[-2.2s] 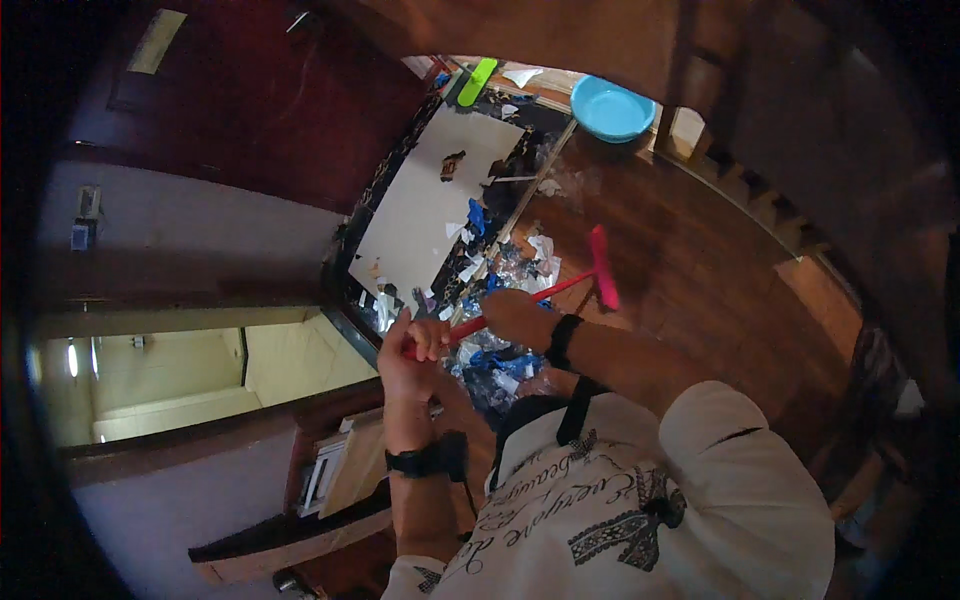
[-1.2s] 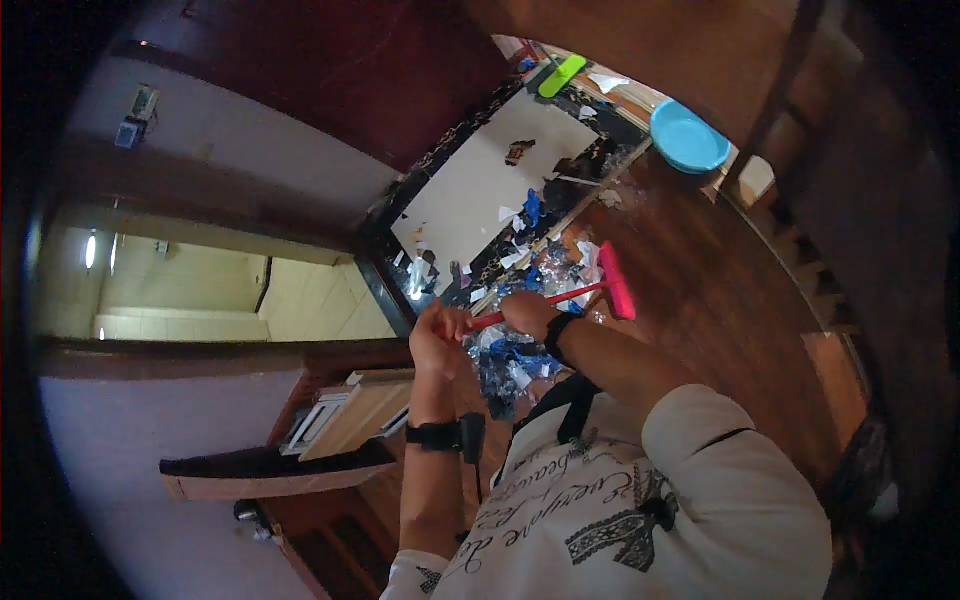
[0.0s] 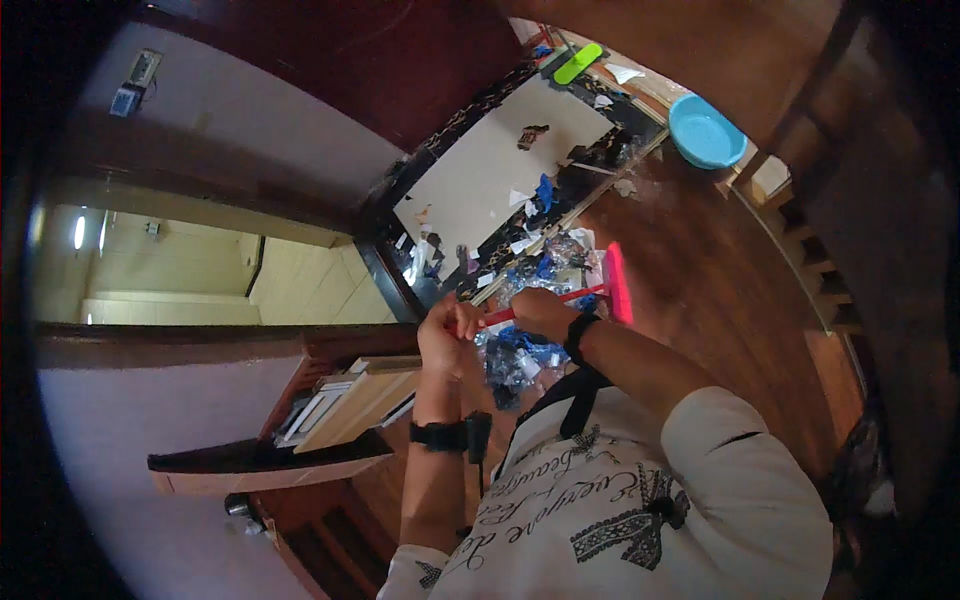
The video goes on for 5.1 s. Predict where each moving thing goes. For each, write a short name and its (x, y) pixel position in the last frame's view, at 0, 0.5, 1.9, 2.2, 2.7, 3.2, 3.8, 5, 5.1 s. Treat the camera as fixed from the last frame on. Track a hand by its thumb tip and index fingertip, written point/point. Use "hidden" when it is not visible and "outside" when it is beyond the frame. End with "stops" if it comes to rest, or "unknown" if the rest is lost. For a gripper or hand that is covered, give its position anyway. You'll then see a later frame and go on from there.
red broom with pink head: (570, 295) (534, 281) (563, 159) (566, 181) (615, 248) (536, 249) (633, 201) (549, 227) (544, 235)
pile of plastic wrappers and paper scraps: (537, 307) (506, 313) (532, 226) (529, 242) (496, 275) (507, 288) (519, 240) (527, 259) (526, 263)
left hand: (446, 294)/(453, 332) (409, 280)/(417, 320) (463, 171)/(477, 198) (466, 211)/(488, 243) (515, 262)/(531, 291) (445, 284)/(467, 316) (534, 214)/(555, 244) (488, 253)/(521, 261) (489, 252)/(522, 258)
right hand: (518, 318)/(522, 316) (496, 302)/(501, 297) (534, 207)/(536, 206) (547, 235)/(550, 235) (591, 284)/(592, 280) (525, 295)/(525, 292) (607, 243)/(606, 239) (563, 241)/(534, 226) (556, 249)/(527, 236)

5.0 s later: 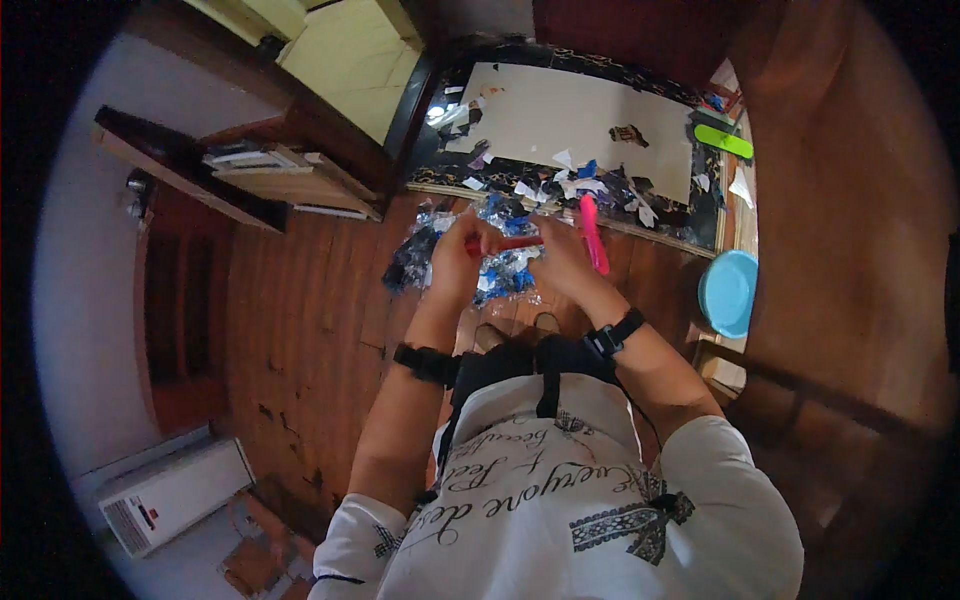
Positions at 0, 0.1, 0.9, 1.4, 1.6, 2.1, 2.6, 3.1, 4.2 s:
red broom with pink head: (537, 240) (525, 241) (374, 267) (306, 334) (342, 339) (368, 333) (394, 320) (426, 300) (417, 276)
pile of plastic wrappers and paper scraps: (487, 252) (482, 255) (464, 254) stops
left hand: (469, 212)/(484, 245) (469, 212)/(487, 244) (355, 347)/(354, 354) (354, 360)/(356, 362) (361, 338)/(370, 332) (395, 315)/(403, 309) (442, 305)/(443, 299) (466, 285)/(471, 281) (461, 263)/(471, 262)
right hand: (537, 254)/(533, 220) (525, 254)/(517, 222) (334, 205)/(356, 204) (298, 299)/(305, 303) (341, 307)/(346, 310) (379, 300)/(377, 296) (457, 286)/(462, 284) (507, 230)/(496, 255) (499, 229)/(497, 237)

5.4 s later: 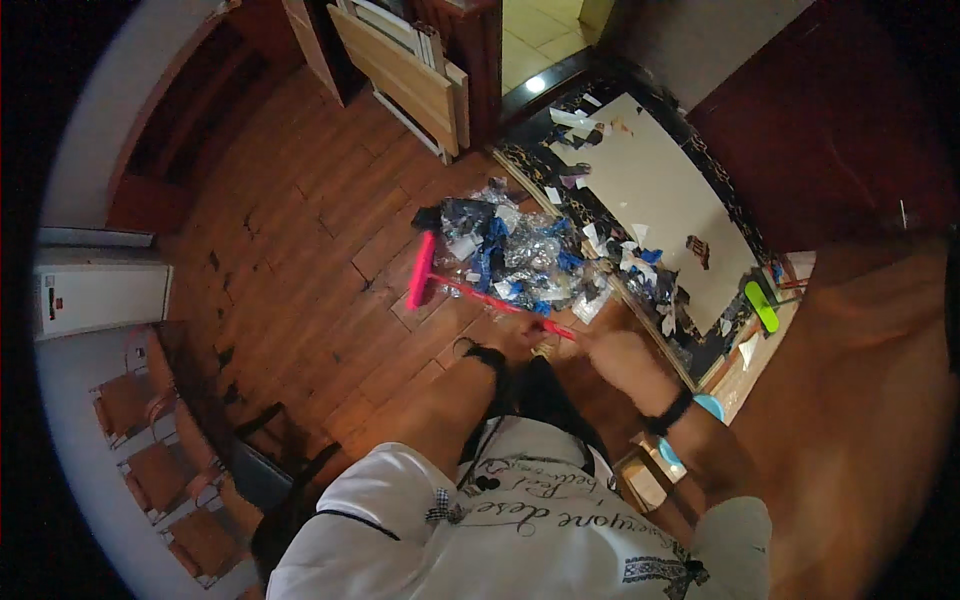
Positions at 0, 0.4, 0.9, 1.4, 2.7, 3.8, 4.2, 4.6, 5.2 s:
red broom with pink head: (492, 301) (516, 289) (442, 307) (475, 307) (437, 214) (593, 241) (594, 272) (496, 347) (538, 349)
pile of plastic wrappers and paper scraps: (513, 250) (524, 247) (511, 249) (514, 253) (516, 217) (584, 248) (580, 272) (544, 304) (556, 297)
left hand: (548, 338)/(547, 328) (578, 308)/(585, 313) (470, 306)/(476, 302) (517, 318)/(523, 320) (460, 224)/(464, 224) (645, 276)/(642, 279) (640, 292)/(640, 294) (554, 336)/(556, 342) (598, 350)/(600, 361)
right hand: (595, 348)/(577, 336) (634, 332)/(618, 315) (504, 333)/(501, 322) (557, 342)/(556, 336) (489, 233)/(494, 225) (678, 304)/(671, 288) (689, 328)/(677, 313) (605, 375)/(584, 358) (642, 378)/(627, 365)

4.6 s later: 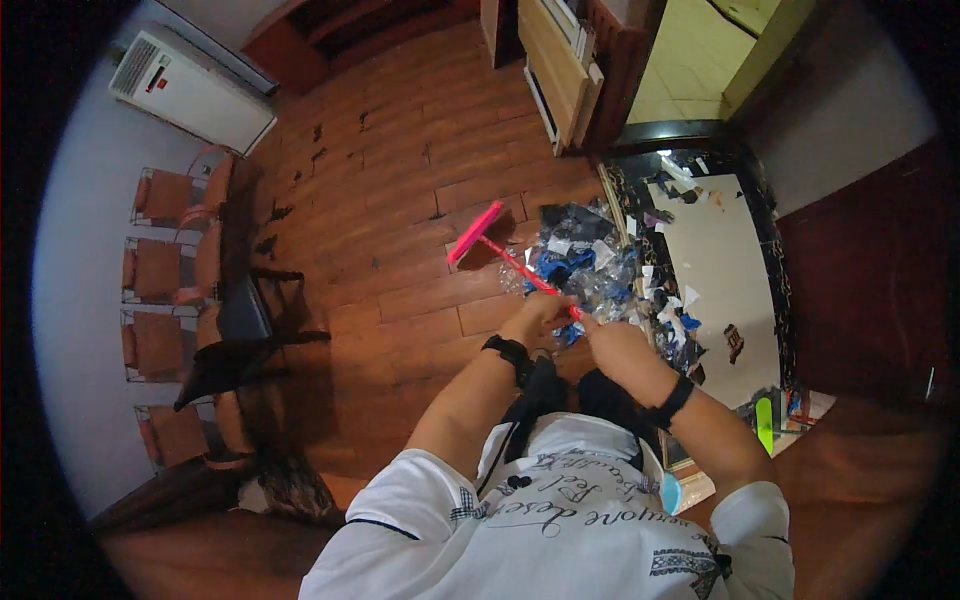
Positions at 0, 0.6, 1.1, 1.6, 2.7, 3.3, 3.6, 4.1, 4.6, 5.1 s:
red broom with pink head: (525, 273) (557, 304) (614, 309) (638, 308) (562, 319) (614, 325) (639, 323) (618, 317) (572, 310) (580, 307)
pile of plastic wrappers and paper scraps: (582, 267) (594, 273) (623, 276) (639, 283) (610, 280) (624, 283) (642, 284) stops
left hand: (576, 299)/(575, 306) (606, 341)/(602, 351) (663, 354)/(663, 362) (685, 343)/(683, 353) (610, 343)/(613, 351) (669, 356)/(669, 365) (689, 348)/(692, 359) (665, 335)/(669, 347) (600, 322)/(602, 329) (608, 320)/(611, 325)
right hand: (602, 340)/(592, 316) (632, 372)/(624, 356) (688, 393)/(682, 369) (720, 386)/(708, 364) (641, 370)/(636, 358) (698, 385)/(697, 379) (717, 389)/(708, 370) (697, 374)/(690, 361) (620, 368)/(623, 367) (635, 365)/(636, 360)

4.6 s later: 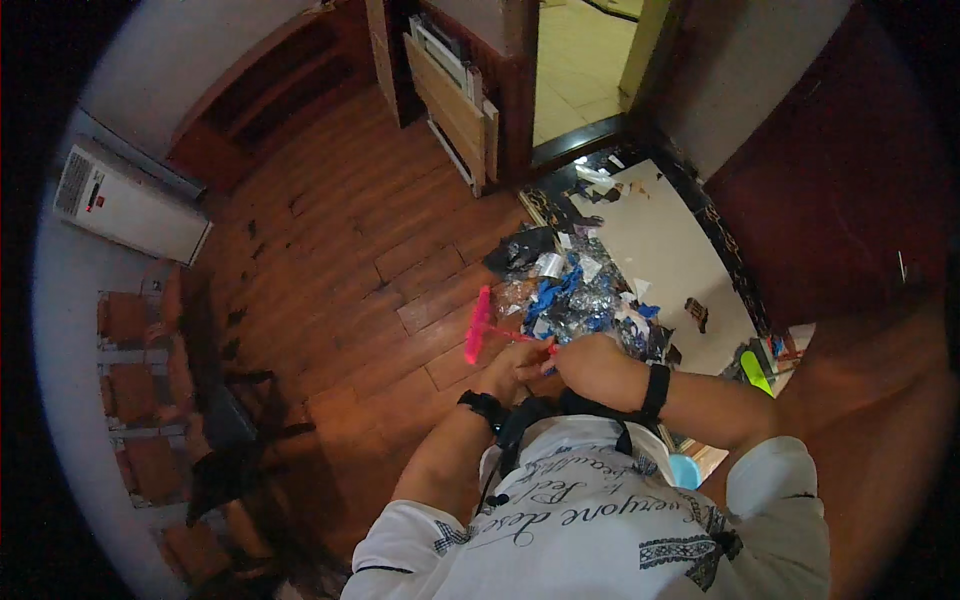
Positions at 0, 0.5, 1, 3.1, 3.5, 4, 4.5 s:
red broom with pink head: (518, 337) (525, 333) (603, 331) (637, 352) (663, 328) (671, 323) (585, 353)
pile of plastic wrappers and paper scraps: (570, 292) (575, 294) (609, 288) (624, 303) (637, 294) (645, 288) (621, 294)
left hand: (550, 340)/(555, 345) (558, 336)/(563, 339) (641, 336)/(644, 339) (683, 339)/(687, 342) (702, 312)/(708, 316) (705, 304)/(712, 308) (623, 333)/(627, 336)
right hand: (575, 375)/(578, 373) (590, 368)/(591, 363) (685, 355)/(681, 347) (732, 344)/(711, 343) (746, 319)/(737, 319) (749, 323)/(748, 322) (668, 361)/(658, 355)

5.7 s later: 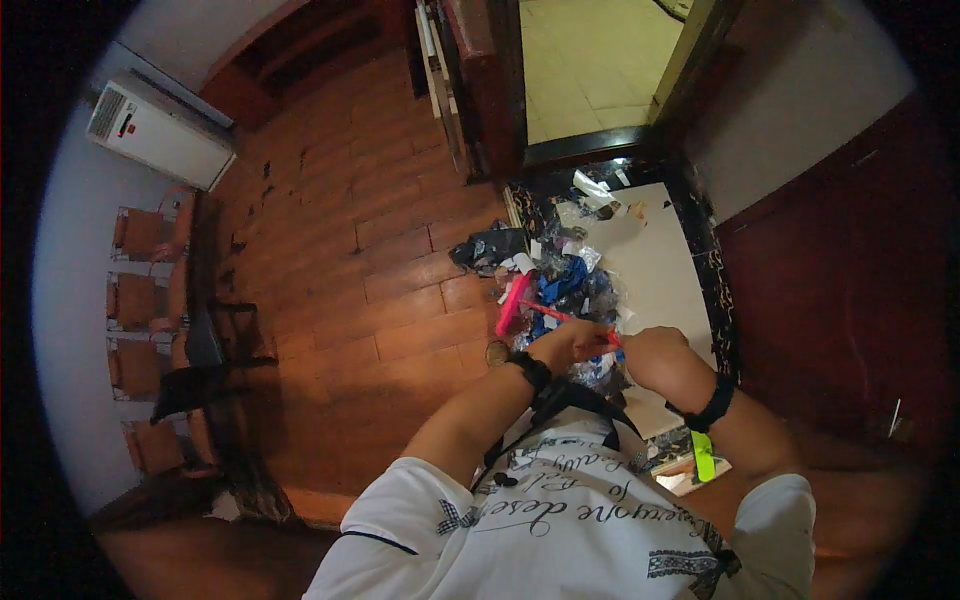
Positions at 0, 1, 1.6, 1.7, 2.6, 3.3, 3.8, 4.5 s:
red broom with pink head: (558, 315) (443, 247) (476, 264) (482, 262) (560, 274) (482, 268) (540, 284) (543, 276)
pile of plastic wrappers and paper scraps: (570, 292) (544, 276) (558, 269) (557, 269) (577, 281) (546, 274) (572, 283) (573, 291)
left hand: (611, 325)/(617, 336) (478, 257)/(486, 266) (513, 288)/(516, 295) (523, 289)/(528, 294) (613, 306)/(619, 316) (523, 290)/(527, 300) (584, 313)/(588, 319) (592, 305)/(596, 312)
right hand: (635, 359)/(638, 358) (492, 294)/(495, 288) (519, 315)/(523, 310) (531, 315)/(536, 314) (641, 348)/(629, 323) (533, 320)/(530, 311) (603, 337)/(597, 329) (618, 347)/(606, 323)

